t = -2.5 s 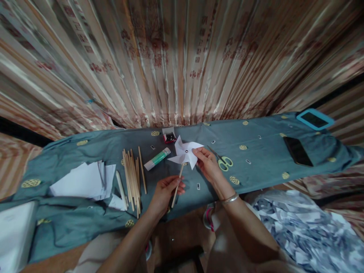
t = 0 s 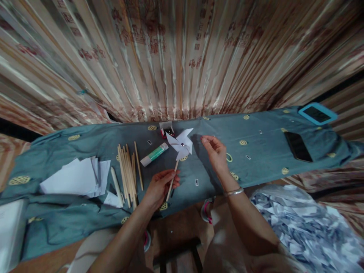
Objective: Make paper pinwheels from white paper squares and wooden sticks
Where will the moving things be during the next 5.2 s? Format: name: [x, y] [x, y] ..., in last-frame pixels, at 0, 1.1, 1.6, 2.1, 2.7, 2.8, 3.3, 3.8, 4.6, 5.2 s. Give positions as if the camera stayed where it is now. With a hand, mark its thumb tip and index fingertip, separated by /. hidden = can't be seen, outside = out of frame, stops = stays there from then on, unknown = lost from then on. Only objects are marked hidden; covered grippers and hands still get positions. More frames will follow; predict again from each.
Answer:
right hand: [201, 139]/[200, 140] [190, 147]/[191, 149] [186, 150]/[187, 152] [180, 154]/[183, 157] [196, 141]/[192, 148] [194, 143]/[192, 147] [191, 146]/[191, 149] [187, 149]/[187, 153] [184, 152]/[184, 161] [195, 141]/[193, 146]

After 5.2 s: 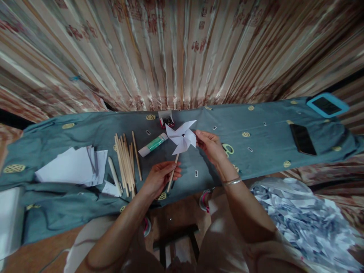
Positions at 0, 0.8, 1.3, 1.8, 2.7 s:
white paper pinwheel on a wooden stick: [183, 138] [180, 136] [178, 136] [178, 136] [169, 133]
right hand: [195, 131]/[193, 136] [189, 138]/[189, 142] [185, 139]/[186, 145] [181, 141]/[183, 147] [167, 157]/[172, 157]

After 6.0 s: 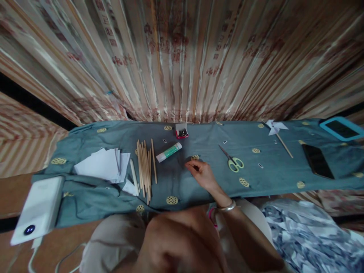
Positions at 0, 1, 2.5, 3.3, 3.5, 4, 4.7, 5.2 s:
white paper square: hidden [102, 163] [196, 171] [195, 170] stops
left hand: [226, 252]/[214, 265] [111, 173]/[112, 169] [200, 185]/[203, 184] [190, 178]/[191, 170] [189, 178]/[193, 172] [198, 193]/[201, 180] stops
right hand: [187, 166]/[184, 168] [186, 168]/[183, 169] [203, 185]/[201, 181] [201, 170]/[200, 172] [201, 168]/[199, 170] [200, 166]/[199, 168] stops

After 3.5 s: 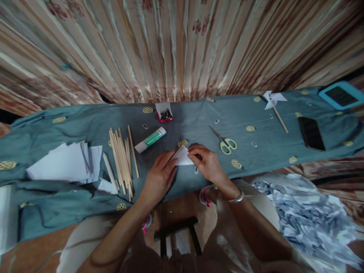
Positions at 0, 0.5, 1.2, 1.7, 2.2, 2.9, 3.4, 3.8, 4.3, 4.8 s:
left hand: [176, 168]/[179, 160] [187, 182]/[189, 168] [187, 182]/[189, 168] [187, 182]/[190, 167] [187, 182]/[191, 166] [186, 182]/[189, 165] [187, 181]/[187, 164] [186, 183]/[183, 164] [166, 179]/[165, 171] [177, 180]/[176, 168]
right hand: [189, 155]/[187, 157] [188, 153]/[187, 155] [189, 151]/[186, 155] [189, 151]/[187, 154] [189, 151]/[186, 154] [184, 157]/[187, 147] [194, 159]/[196, 147] [200, 160]/[200, 148] stops

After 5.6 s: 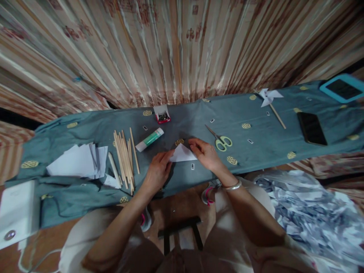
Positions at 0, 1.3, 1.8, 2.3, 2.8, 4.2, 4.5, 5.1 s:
white paper square: [181, 154] [183, 162] [182, 162] [180, 162] stops
left hand: [170, 161]/[175, 151] [177, 169]/[181, 167] [177, 175]/[178, 172] [175, 171]/[176, 171] [181, 181]/[188, 170] [188, 188]/[189, 170] [187, 188]/[188, 169] [186, 187]/[187, 167]
right hand: [192, 145]/[186, 143] [201, 163]/[186, 152] [194, 167]/[190, 168] [191, 163]/[190, 164] [190, 161]/[189, 163] [188, 157]/[188, 159] stops

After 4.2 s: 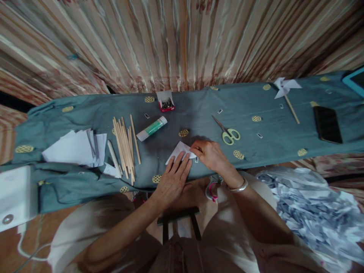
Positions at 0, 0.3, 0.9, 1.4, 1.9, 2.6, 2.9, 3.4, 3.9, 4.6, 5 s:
white paper square: [181, 153] [181, 153] [181, 152] [182, 152] [183, 151] [184, 152] [184, 152] [182, 140] [186, 141] [189, 151] [180, 141]
left hand: [190, 181]/[192, 162] [189, 181]/[191, 161] [188, 179]/[189, 159] [188, 179]/[186, 158] [188, 180]/[185, 158] [167, 184]/[166, 165] [167, 178]/[165, 159] [175, 141]/[173, 134] [180, 143]/[177, 147] [182, 150]/[180, 152] [175, 145]/[172, 154]
right hand: [191, 149]/[191, 151] [191, 148]/[191, 150] [191, 148]/[191, 150] [188, 151]/[191, 142] [192, 154]/[195, 139] [206, 153]/[200, 140] [207, 150]/[198, 139] [199, 147]/[195, 147] [214, 136]/[211, 127] [205, 137]/[203, 143] [221, 129]/[220, 125]

